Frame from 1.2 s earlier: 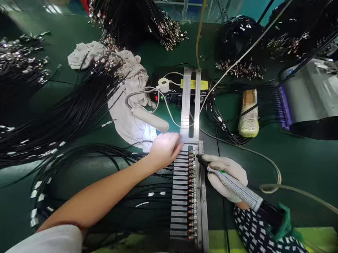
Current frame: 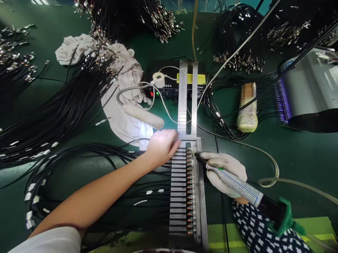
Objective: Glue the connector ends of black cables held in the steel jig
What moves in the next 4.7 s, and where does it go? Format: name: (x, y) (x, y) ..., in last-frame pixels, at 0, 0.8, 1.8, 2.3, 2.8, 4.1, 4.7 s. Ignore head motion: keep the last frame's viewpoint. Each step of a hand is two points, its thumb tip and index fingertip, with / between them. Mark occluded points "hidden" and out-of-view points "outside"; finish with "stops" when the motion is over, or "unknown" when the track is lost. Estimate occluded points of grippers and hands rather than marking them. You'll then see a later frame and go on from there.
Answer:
glue dispenser syringe with white label: (245, 190) (243, 187) (245, 190) (248, 193) (248, 192) (248, 197) (249, 199)
right hand: (207, 169)/(208, 166) (207, 167)/(207, 164) (208, 169)/(209, 168) (210, 173)/(210, 170) (210, 172)/(210, 170) (209, 174)/(210, 173) (210, 177)/(210, 176)

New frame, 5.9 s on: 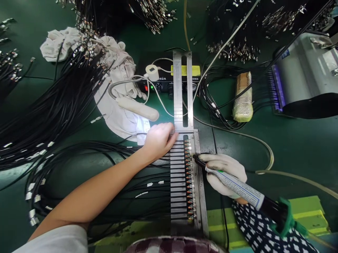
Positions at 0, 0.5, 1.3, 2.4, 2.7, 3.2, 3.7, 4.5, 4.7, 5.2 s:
glue dispenser syringe with white label: (245, 192) (245, 191) (246, 189) (248, 199) (249, 200) (247, 197) (251, 209) (251, 208) (252, 208) (250, 206)
right hand: (207, 173)/(207, 169) (207, 172)/(207, 168) (208, 171)/(208, 168) (208, 178)/(208, 174) (209, 179)/(209, 175) (207, 177)/(207, 173) (209, 186)/(209, 182) (209, 186)/(209, 181) stops

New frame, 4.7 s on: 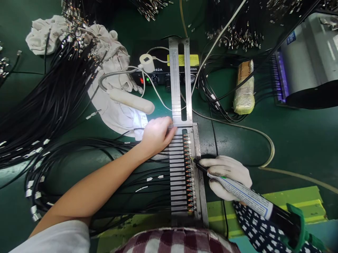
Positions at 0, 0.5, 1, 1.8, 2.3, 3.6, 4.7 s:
glue dispenser syringe with white label: (252, 200) (250, 198) (258, 210) (254, 207) (254, 206) (255, 211) (255, 211)
right hand: (208, 179)/(208, 174) (208, 178)/(208, 172) (214, 183)/(212, 180) (210, 184)/(210, 180) (211, 183)/(211, 179) (210, 188)/(210, 183) (212, 187)/(211, 183)

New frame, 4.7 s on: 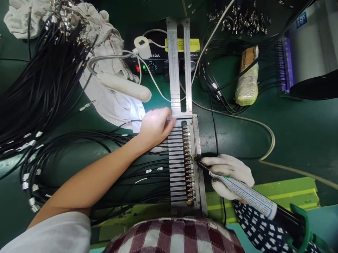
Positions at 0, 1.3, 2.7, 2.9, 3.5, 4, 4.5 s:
glue dispenser syringe with white label: (255, 200) (257, 209) (256, 206) (258, 208) (259, 217) (261, 220) (261, 218)
right hand: (212, 178)/(211, 174) (212, 185)/(210, 180) (211, 186)/(210, 178) (214, 186)/(212, 180) (212, 190)/(211, 186) (214, 194)/(212, 188) (214, 192)/(212, 187)

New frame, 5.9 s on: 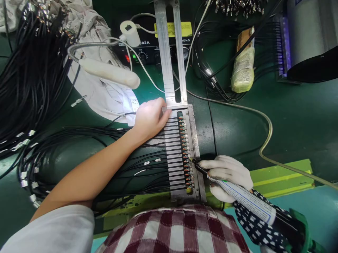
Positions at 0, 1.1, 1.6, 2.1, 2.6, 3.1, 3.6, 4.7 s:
glue dispenser syringe with white label: (254, 204) (254, 204) (258, 216) (258, 215) (260, 217) (259, 214) (265, 224) (261, 223)
right hand: (210, 183)/(209, 178) (210, 181)/(209, 178) (213, 192)/(210, 185) (213, 192)/(210, 185) (212, 191)/(210, 187) (213, 190)/(211, 185) (219, 200)/(213, 191) (215, 197)/(212, 192)

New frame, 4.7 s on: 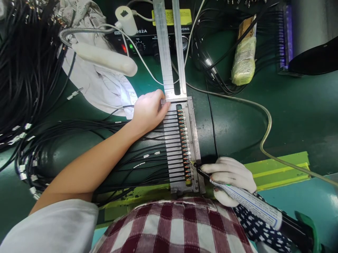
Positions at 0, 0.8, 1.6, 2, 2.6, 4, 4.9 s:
glue dispenser syringe with white label: (259, 209) (260, 211) (258, 216) (260, 220) (259, 216) (262, 227) (268, 234)
right hand: (214, 187)/(211, 182) (216, 189)/(213, 181) (212, 191)/(210, 186) (214, 193)/(211, 187) (213, 190)/(211, 186) (215, 203)/(212, 195) (222, 209)/(216, 197)

